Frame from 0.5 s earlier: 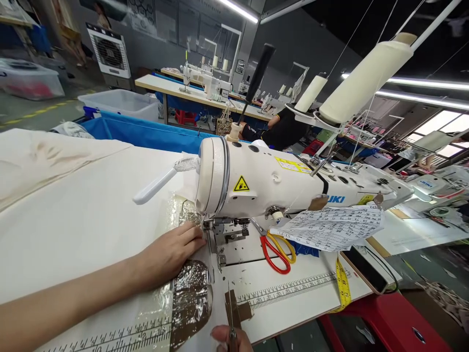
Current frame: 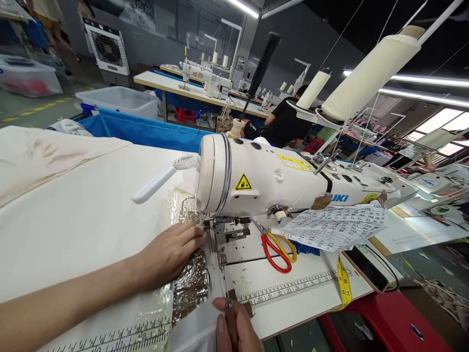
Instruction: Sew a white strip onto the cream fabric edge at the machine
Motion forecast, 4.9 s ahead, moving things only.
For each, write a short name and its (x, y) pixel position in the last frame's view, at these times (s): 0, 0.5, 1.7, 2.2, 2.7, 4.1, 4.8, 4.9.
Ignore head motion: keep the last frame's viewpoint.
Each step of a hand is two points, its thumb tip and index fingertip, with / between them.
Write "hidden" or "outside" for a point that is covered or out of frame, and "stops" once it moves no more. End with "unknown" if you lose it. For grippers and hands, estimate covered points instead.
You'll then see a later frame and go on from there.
wooden-handled awl: hidden (225, 289) hidden (207, 312) (232, 326) (241, 271) stops
small cream fabric piece: (202, 315) (195, 307) (157, 300) (178, 274) (163, 324) (137, 255) stops
long white strip: hidden (216, 271) (230, 323) (230, 323) (224, 301) (204, 341) (191, 331) (191, 330)
red and yellow scissors: (276, 247) (276, 247) (276, 247) (276, 247) (276, 247) (268, 244) (278, 334) (270, 336)
left hand: (195, 244)/(207, 245) (195, 250)/(209, 251) (199, 237)/(200, 241) (200, 233)/(201, 236) (200, 280)/(213, 288) (224, 307)/(220, 316) (203, 300)/(213, 316) (201, 300)/(212, 315)

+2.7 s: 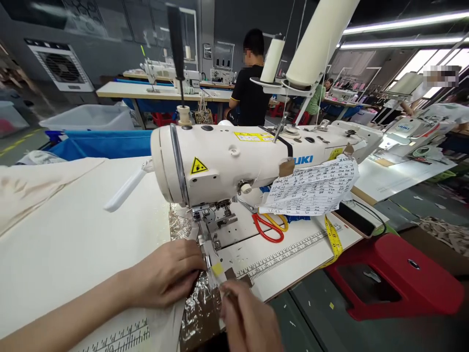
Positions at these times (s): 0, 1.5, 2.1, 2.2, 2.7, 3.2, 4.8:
wooden-handled awl: (223, 295) (227, 248) stops
small cream fabric piece: (170, 313) (135, 261) (135, 261) (135, 261) (135, 261) (153, 239) (97, 262)
long white strip: (218, 279) (202, 315) (188, 309) (188, 309) (185, 314) (162, 310) (163, 289)
red and yellow scissors: (268, 224) (259, 221) (267, 295) (257, 298) (248, 283) (269, 235) (275, 238)
left hand: (194, 266)/(207, 270) (213, 282)/(217, 292) (190, 280)/(210, 294) (189, 281)/(209, 293) (193, 288)/(211, 297) (165, 242)/(160, 253) (100, 212)/(106, 213)
right hand: (230, 296)/(219, 287) (262, 229)/(258, 221) (265, 317)/(284, 319) (242, 318)/(274, 317) (229, 317)/(261, 290) (272, 232)/(275, 233) (191, 250)/(181, 244)

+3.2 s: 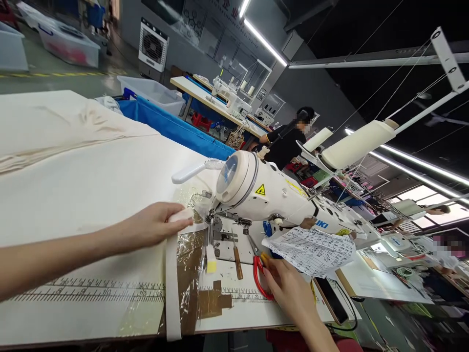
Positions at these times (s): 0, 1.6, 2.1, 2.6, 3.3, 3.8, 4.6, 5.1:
wooden-handled awl: (237, 260) (237, 260) (233, 265) (239, 278) (256, 316) (231, 302) (253, 297) (262, 296)
small cream fabric piece: (172, 217) (119, 209) (135, 195) stops
long white strip: (172, 279) (154, 265) (158, 296) outside (216, 323) (205, 301) (218, 310) (222, 305)
left hand: (196, 225)/(181, 232) (144, 172)/(144, 174) unknown
right hand: (265, 266)/(265, 270) (204, 243)/(195, 233) (238, 245)/(241, 244) (253, 298)/(243, 288) (233, 290)/(227, 287) (210, 294)/(215, 278) (236, 278)/(231, 265) (244, 277)/(242, 258)

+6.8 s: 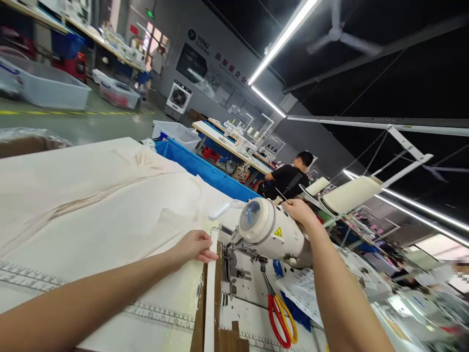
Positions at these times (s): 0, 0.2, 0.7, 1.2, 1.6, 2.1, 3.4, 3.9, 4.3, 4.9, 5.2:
wooden-handled awl: (284, 199) (282, 200) (279, 199) (308, 196) (236, 270) (219, 251) (222, 252) (226, 254) (226, 255) (227, 257) (232, 255)
long white strip: (211, 288) (209, 278) (209, 284) (208, 296) (210, 298) (207, 285) (210, 284) (213, 290) stops
left hand: (218, 244)/(210, 243) (216, 241)/(209, 239) (215, 240)/(208, 238) (216, 246)/(208, 243) (218, 240)/(209, 238) (214, 216)/(205, 215) (209, 219)/(200, 221) (203, 263)/(197, 260) (205, 264)/(198, 261) (215, 248)/(208, 250) (223, 253)/(214, 259)
right hand: (286, 205)/(283, 210) (278, 203)/(283, 211) (276, 203)/(277, 210) (304, 201)/(296, 201) (225, 264)/(221, 257) (207, 253)/(208, 260) (212, 247)/(206, 244) (217, 247)/(214, 244) (219, 246)/(216, 238) (218, 249)/(215, 250) (221, 247)/(218, 256)

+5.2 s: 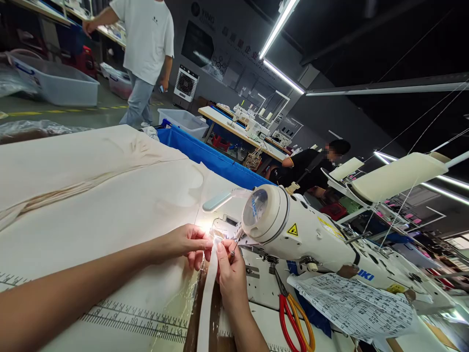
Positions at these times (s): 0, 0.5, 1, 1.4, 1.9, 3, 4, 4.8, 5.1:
wooden-handled awl: (232, 253) (232, 253) (219, 262) (223, 300) outside (239, 304) (236, 284) (248, 295) (247, 321)
long white strip: (208, 293) (208, 297) (203, 306) (199, 342) (221, 342) (225, 340) stops
left hand: (218, 253)/(209, 258) (218, 252)/(209, 259) (211, 256)/(204, 255) (214, 300)/(203, 294) (225, 339)/(205, 330) (216, 293)/(214, 298) (218, 301)/(218, 289) (219, 299)/(219, 287) (218, 300)/(220, 285)
right hand: (218, 243)/(217, 254) (217, 244)/(214, 254) (206, 255)/(212, 254) (205, 294)/(207, 302) (226, 350)/outside (232, 303)/(236, 317) (230, 288)/(235, 296) (239, 296)/(241, 291) (248, 330)/(245, 313)

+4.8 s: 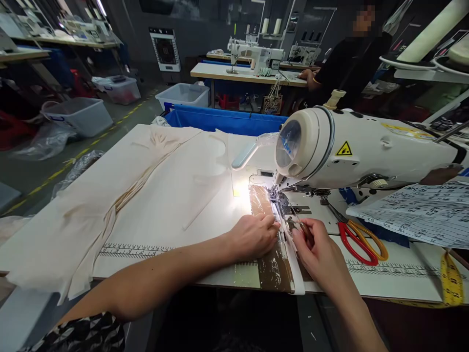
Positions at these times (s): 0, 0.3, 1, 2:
wooden-handled awl: (304, 228) (308, 246) (294, 236) (320, 238)
right hand: (295, 230)/(296, 227) (311, 252)/(305, 242) (293, 234)/(293, 237) (322, 243)/(319, 237)

